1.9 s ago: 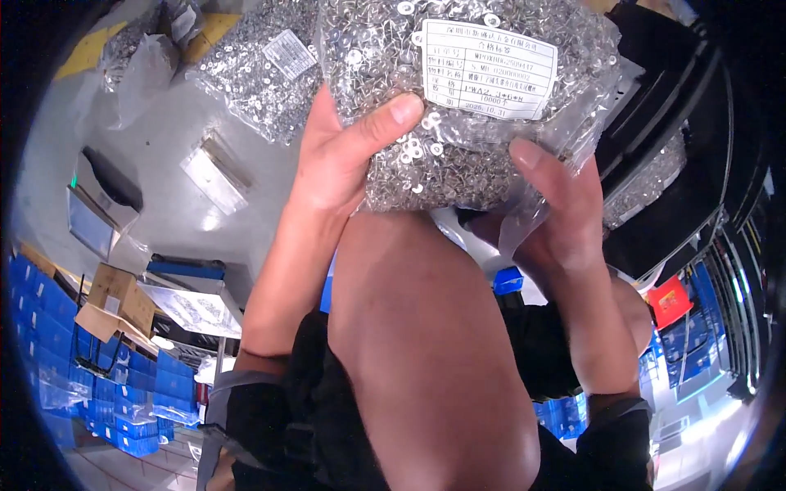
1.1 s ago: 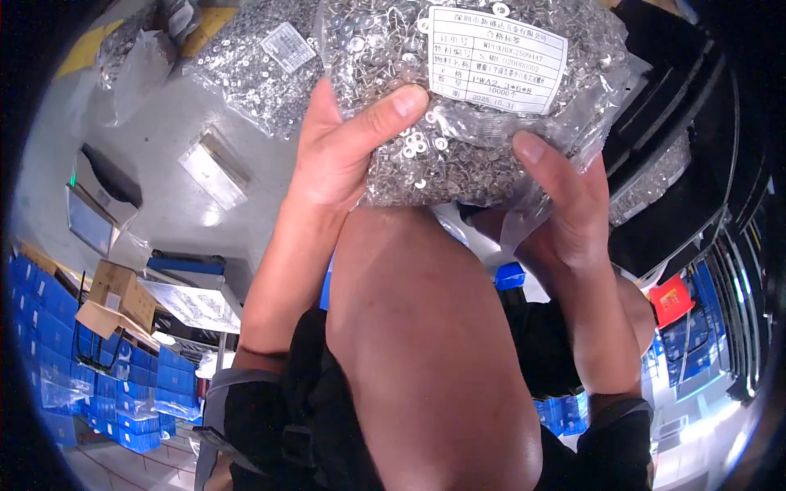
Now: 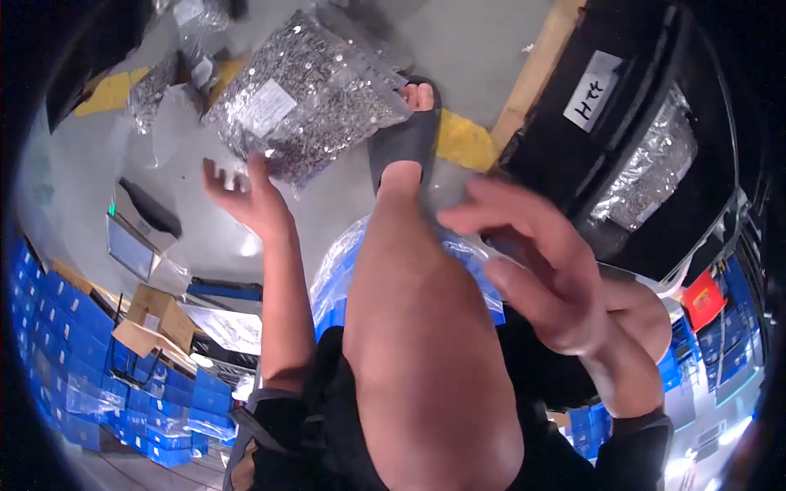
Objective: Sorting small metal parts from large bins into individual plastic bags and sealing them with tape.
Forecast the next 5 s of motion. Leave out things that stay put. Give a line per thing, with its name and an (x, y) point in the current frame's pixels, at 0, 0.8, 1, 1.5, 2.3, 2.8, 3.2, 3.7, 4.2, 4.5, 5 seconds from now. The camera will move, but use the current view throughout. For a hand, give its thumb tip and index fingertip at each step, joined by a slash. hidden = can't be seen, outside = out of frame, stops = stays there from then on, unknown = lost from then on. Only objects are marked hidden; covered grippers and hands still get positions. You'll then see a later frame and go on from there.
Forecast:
large labeled bag of metal parts: (307, 98) (307, 98) (307, 98) (307, 98) (307, 98) (299, 92) (279, 106) (266, 172) (750, 296) (739, 252) (734, 221)
left hand: (251, 154)/(219, 158) (293, 81)/(247, 55) (281, 78)/(238, 54) (629, 95)/(625, 48) (675, 51)/(663, 14) (259, 132)/(243, 138) (261, 130)/(248, 126) (186, 169)/(177, 147) (704, 154)/(703, 111) (667, 139)/(689, 103) (662, 179)/(674, 147)
right hand: (493, 278)/(477, 183) (543, 297)/(543, 276) (534, 303)/(536, 289) (528, 303)/(514, 286) (572, 300)/(567, 276) (479, 237)/(467, 173) (324, 84)/(359, 51) (288, 130)/(295, 94) (712, 211)/(718, 184) (692, 189)/(712, 190) (662, 167)/(687, 154)

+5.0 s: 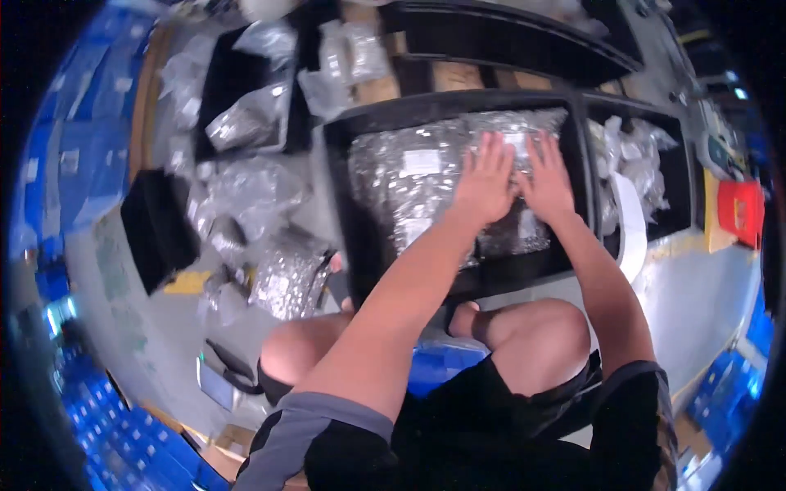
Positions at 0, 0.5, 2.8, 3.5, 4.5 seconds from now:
large labeled bag of metal parts: (516, 147) (534, 139) stops
large labeled bag of metal parts: (292, 276) (292, 276) (292, 272) (283, 273) (435, 165)
left hand: (520, 184)/(511, 149) (260, 272)/(254, 274) (269, 279)/(264, 278) (281, 284)/(275, 277) (410, 166)/(399, 144)
right hand: (524, 173)/(533, 138) (490, 153)/(488, 123) (565, 203)/(579, 170) (364, 263)/(350, 236) (480, 127)/(491, 123)

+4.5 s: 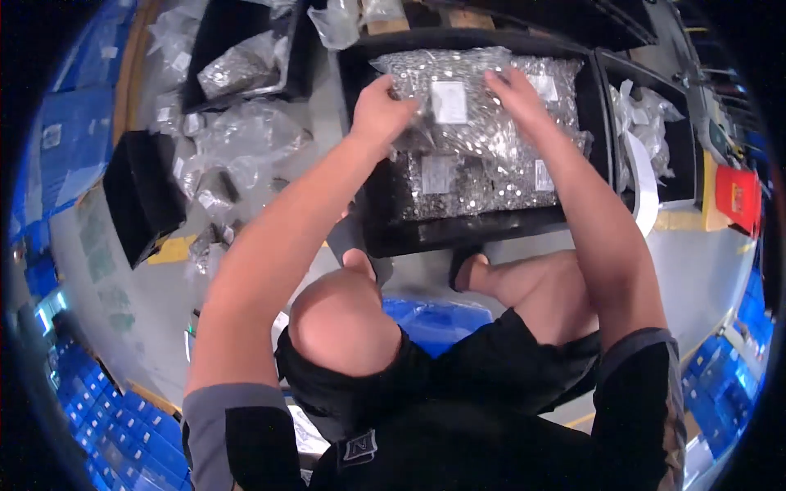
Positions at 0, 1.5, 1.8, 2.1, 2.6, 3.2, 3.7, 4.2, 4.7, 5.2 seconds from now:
large labeled bag of metal washers: hidden (291, 220) (264, 225) (216, 215) (473, 181) (507, 164) (503, 168) (475, 140) (459, 150) (456, 180)
left hand: (429, 100)/(413, 80) (280, 237)/(283, 232) (254, 237)/(253, 227) (190, 270)/(188, 226) (417, 225)/(408, 171) (432, 221)/(406, 140) (413, 213)/(395, 143) (378, 61)/(403, 47) (380, 64)/(404, 53) (420, 182)/(398, 166)
right hand: (497, 72)/(504, 71) (470, 113)/(486, 77) (485, 101)/(488, 78) (433, 143)/(411, 137) (536, 200)/(528, 173) (575, 214)/(570, 171) (583, 212)/(575, 161) (569, 88)/(549, 64) (567, 85)/(544, 61) (515, 176)/(519, 165)

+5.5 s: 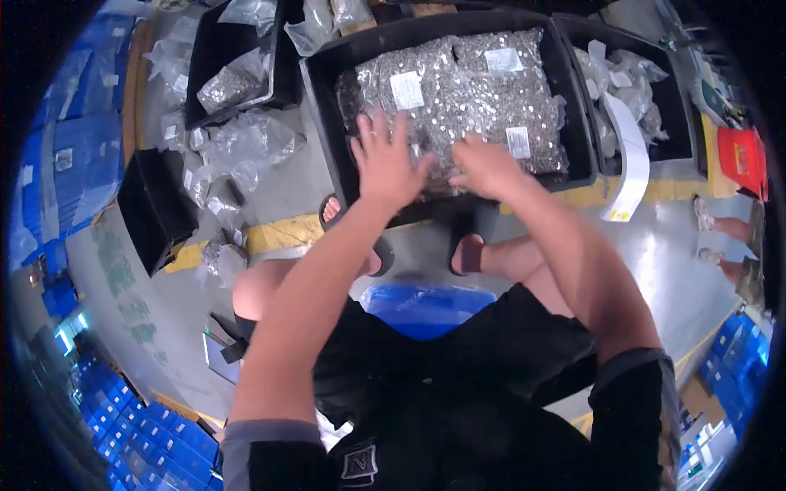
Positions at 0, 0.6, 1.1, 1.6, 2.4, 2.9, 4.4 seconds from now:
long white sheet with yellow stickers: (632, 153) (632, 153) (632, 153) (632, 153) (626, 151) (657, 183) (585, 362)
left hand: (426, 157)/(401, 113) (409, 167)/(399, 126) (343, 171)/(321, 168) (342, 168)/(326, 161) (344, 179)/(322, 175) (339, 172)/(319, 170) (322, 164)/(312, 160)
right hand: (456, 177)/(464, 156) (443, 180)/(445, 149) (401, 298)/(395, 281) (408, 269)/(399, 254) (601, 164)/(650, 158) (655, 195)/(654, 183) (574, 368)/(589, 386)

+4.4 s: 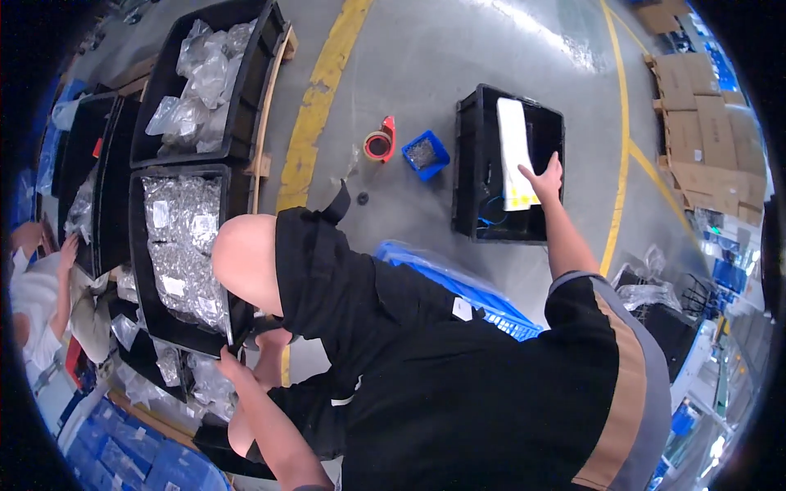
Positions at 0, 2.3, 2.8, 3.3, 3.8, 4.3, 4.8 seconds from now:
long white sheet with yellow stickers: (515, 153) (489, 181) (489, 181) (489, 181) (489, 181) hidden hidden
small labeled bag of tiny metal parts: hidden hidden (231, 135) (233, 136) (188, 103) (145, 322) (149, 370)

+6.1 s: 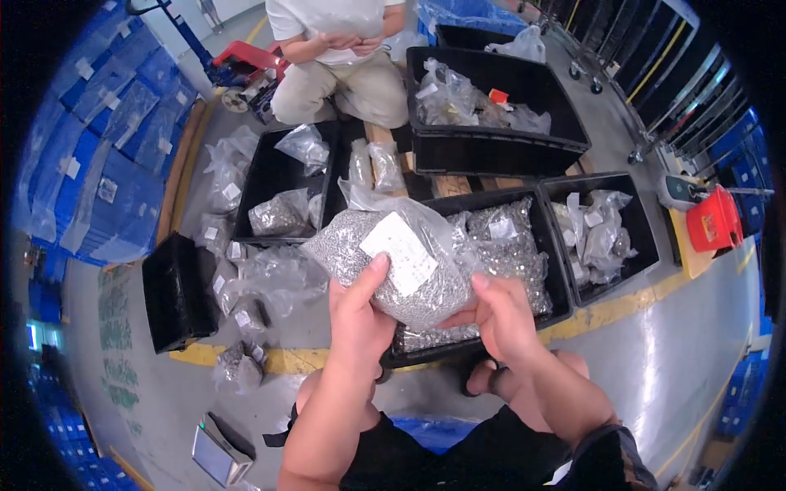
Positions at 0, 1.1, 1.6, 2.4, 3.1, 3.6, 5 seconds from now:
small labeled bag of tiny metal parts: (395, 260) (414, 316) (414, 315) (409, 303) (415, 307) (415, 309) (424, 309)
left hand: (381, 259)/(377, 228) (419, 303)/(420, 290) (419, 300)/(420, 290) (405, 276)/(415, 272) unknown
right hand: (474, 279)/(450, 278) (435, 351)/(424, 341) (436, 355)/(425, 339) (440, 344)/(429, 317) (440, 349)/(426, 330) (440, 350)/(426, 332) (464, 295)/(420, 289)

